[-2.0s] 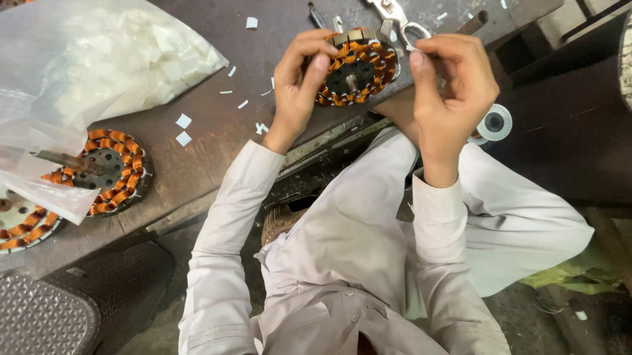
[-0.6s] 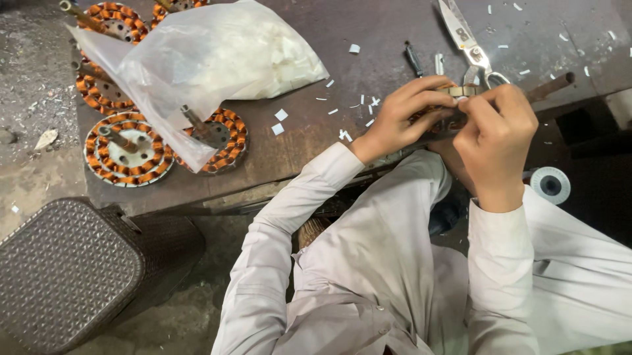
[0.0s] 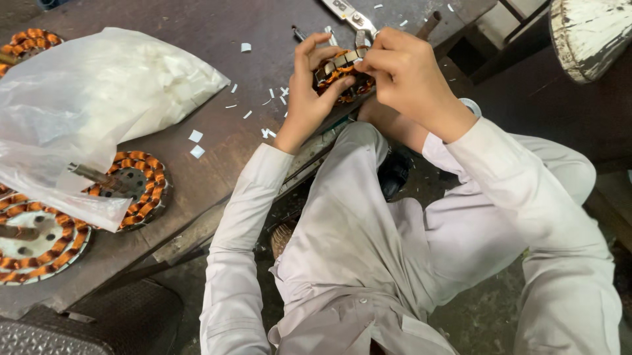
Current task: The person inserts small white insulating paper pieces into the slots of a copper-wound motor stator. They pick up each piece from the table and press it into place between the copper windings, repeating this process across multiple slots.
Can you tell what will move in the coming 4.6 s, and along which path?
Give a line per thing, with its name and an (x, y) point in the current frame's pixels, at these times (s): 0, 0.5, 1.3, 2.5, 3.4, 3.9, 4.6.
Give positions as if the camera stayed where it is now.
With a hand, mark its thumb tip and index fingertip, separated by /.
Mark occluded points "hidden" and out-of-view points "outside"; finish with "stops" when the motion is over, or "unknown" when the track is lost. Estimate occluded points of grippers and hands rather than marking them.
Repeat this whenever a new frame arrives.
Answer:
left hand: (350, 83)/(326, 42) (353, 78)/(348, 46) (361, 104)/(338, 87) (380, 261)/(381, 248) (369, 262)/(382, 250) (357, 264)/(385, 256) (348, 268)/(375, 252)
right hand: (378, 65)/(368, 68) (377, 59)/(365, 59) (359, 107)/(355, 70) (346, 87)/(350, 55) (353, 90)/(360, 55) (352, 96)/(355, 63) (347, 101)/(348, 70)

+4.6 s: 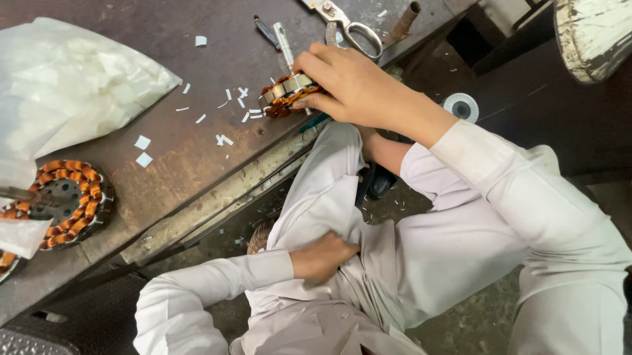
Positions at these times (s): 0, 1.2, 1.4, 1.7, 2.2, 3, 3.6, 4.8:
copper-wound motor stator: (292, 94) (244, 108) (246, 102) (247, 100) (237, 98) (272, 97) (278, 99) (282, 101)
small white insulating paper piece: (144, 160) (205, 206) (224, 148) (234, 82) (235, 78) (292, 102) (305, 107) (308, 114)
left hand: (320, 271)/(348, 255) (190, 224)/(191, 205) (199, 157)/(198, 146) (215, 88)/(208, 75) (232, 98)/(199, 71) (279, 110)/(260, 82) (289, 118)/(269, 91) (291, 121)/(272, 93)
right hand: (300, 107)/(299, 74) (244, 126)/(222, 85) (236, 115)/(219, 75) (232, 108)/(218, 71) (234, 70)/(229, 67) (301, 101)/(285, 86) (311, 92)/(298, 88) (309, 105)/(301, 98)

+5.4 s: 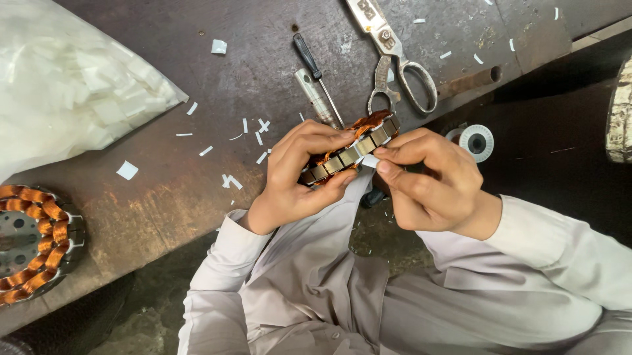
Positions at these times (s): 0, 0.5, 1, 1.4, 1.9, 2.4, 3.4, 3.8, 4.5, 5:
copper-wound motor stator: (350, 150) (341, 144) (341, 143) (339, 145) (336, 143) (340, 153) (346, 176) (352, 179) (355, 174) (356, 174)
small white insulating paper piece: (369, 161) (366, 152) (358, 151) (354, 151) (349, 150) (353, 159) (364, 198) hidden hidden hidden
left hand: (355, 174)/(342, 140) (352, 166)/(335, 134) (352, 163)/(334, 131) (346, 164)/(332, 132) (339, 162)/(331, 127) (342, 167)/(334, 135) (370, 201)/(347, 174) (374, 211)/(357, 181) (377, 216)/(363, 187) (371, 212)/(367, 191)
right hand: (388, 161)/(383, 166) (374, 150)/(374, 154) (367, 157)/(374, 173) (358, 156)/(364, 167) (371, 180)/(346, 159) (374, 179)/(359, 166) (356, 227)/(349, 155) (353, 228)/(358, 166) (352, 243)/(361, 169) (350, 238)/(366, 173)

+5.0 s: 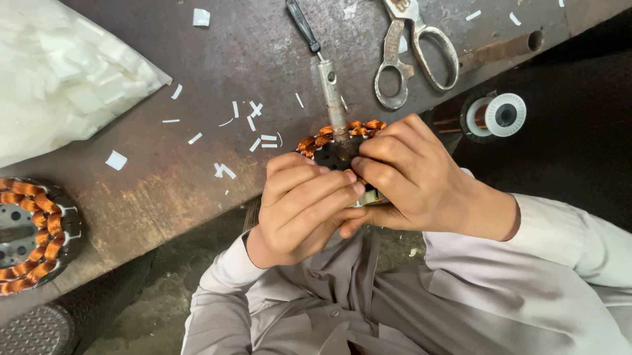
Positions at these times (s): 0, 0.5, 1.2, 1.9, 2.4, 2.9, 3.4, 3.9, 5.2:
copper-wound motor stator: (348, 165) (357, 170) (364, 186) (370, 149) (357, 135) (350, 118) (365, 132) (358, 145) (353, 154)
small white insulating paper piece: (117, 160) (117, 160) (117, 160) (117, 160) (117, 160) (117, 160) hidden hidden (360, 193)
left hand: (365, 206)/(355, 187) (365, 203)/(348, 183) (368, 221)/(366, 206) (356, 182)/(345, 130) (347, 155)/(348, 119) (326, 140)/(323, 109) (338, 140)/(345, 106) (333, 152)/(338, 116) (340, 174)/(336, 138)
right hand: (341, 232)/(358, 165) (354, 234)/(365, 173) (360, 225)/(375, 185) (394, 160)/(427, 140) (399, 147)/(380, 144) (267, 223)/(222, 218) (167, 183)/(135, 176) (200, 241)/(175, 231) (393, 196)/(377, 200)

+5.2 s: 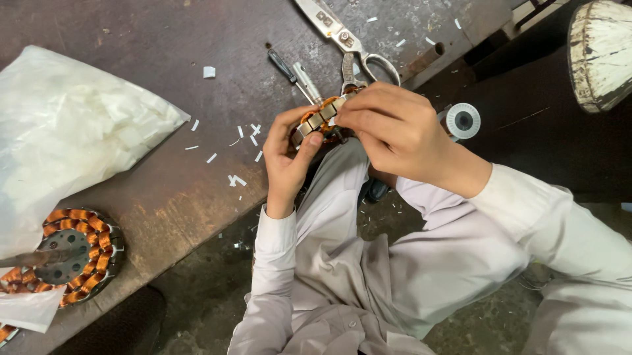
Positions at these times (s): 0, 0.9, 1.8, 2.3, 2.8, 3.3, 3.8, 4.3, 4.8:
copper-wound motor stator: (326, 118) (333, 121) (336, 118) (340, 123) (344, 123) (348, 123) (350, 121) (355, 117) (355, 116)
small white insulating paper piece: (333, 121) (345, 132) (346, 125) (364, 124) (361, 128) (366, 135) (362, 131) (366, 125) (366, 121)
left hand: (319, 135)/(310, 110) (336, 142)/(326, 113) (340, 133)/(329, 105) (345, 139)/(334, 110) (348, 140)/(337, 112) (353, 141)/(342, 115) (355, 139)/(344, 112) (359, 135)/(351, 108) (360, 130)/(354, 103)
right hand: (357, 121)/(345, 117) (366, 125)/(348, 126) (355, 135)/(348, 129) (382, 120)/(371, 119) (382, 139)/(367, 123) (382, 132)/(376, 133) (370, 136)/(368, 136) (367, 130)/(366, 130) (372, 130)/(371, 126)

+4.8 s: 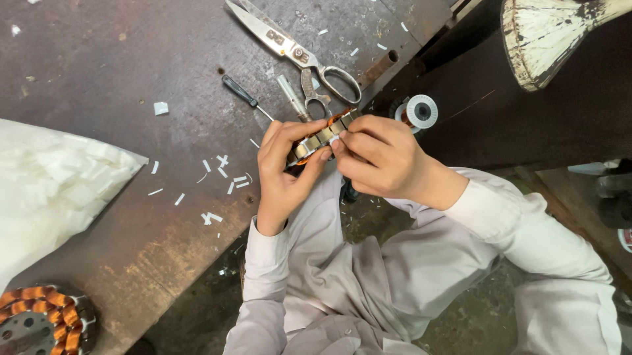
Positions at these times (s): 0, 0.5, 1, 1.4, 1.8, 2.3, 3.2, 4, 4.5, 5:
copper-wound motor stator: (323, 138) (321, 145) (327, 159) (325, 153) (322, 146) (323, 160) (314, 164) (288, 162) (295, 140) (292, 151)
small white insulating paper piece: (335, 141) (332, 149) (335, 166) hidden hidden hidden hidden hidden hidden hidden
left hand: (329, 150)/(320, 125) (328, 155)/(318, 131) (338, 167)/(318, 150) (344, 175)/(323, 156) (346, 176)/(323, 157) (336, 171)/(316, 158) (298, 165)/(303, 152) (266, 121)/(282, 120) (261, 129)/(277, 121) (254, 138)/(267, 129)
right hand: (341, 150)/(340, 148) (338, 157)/(343, 161) (330, 183)/(332, 128) (337, 190)/(338, 139) (340, 191)/(340, 144) (330, 183)/(332, 139) (334, 158)/(322, 144) (299, 166)/(285, 145) outside unknown

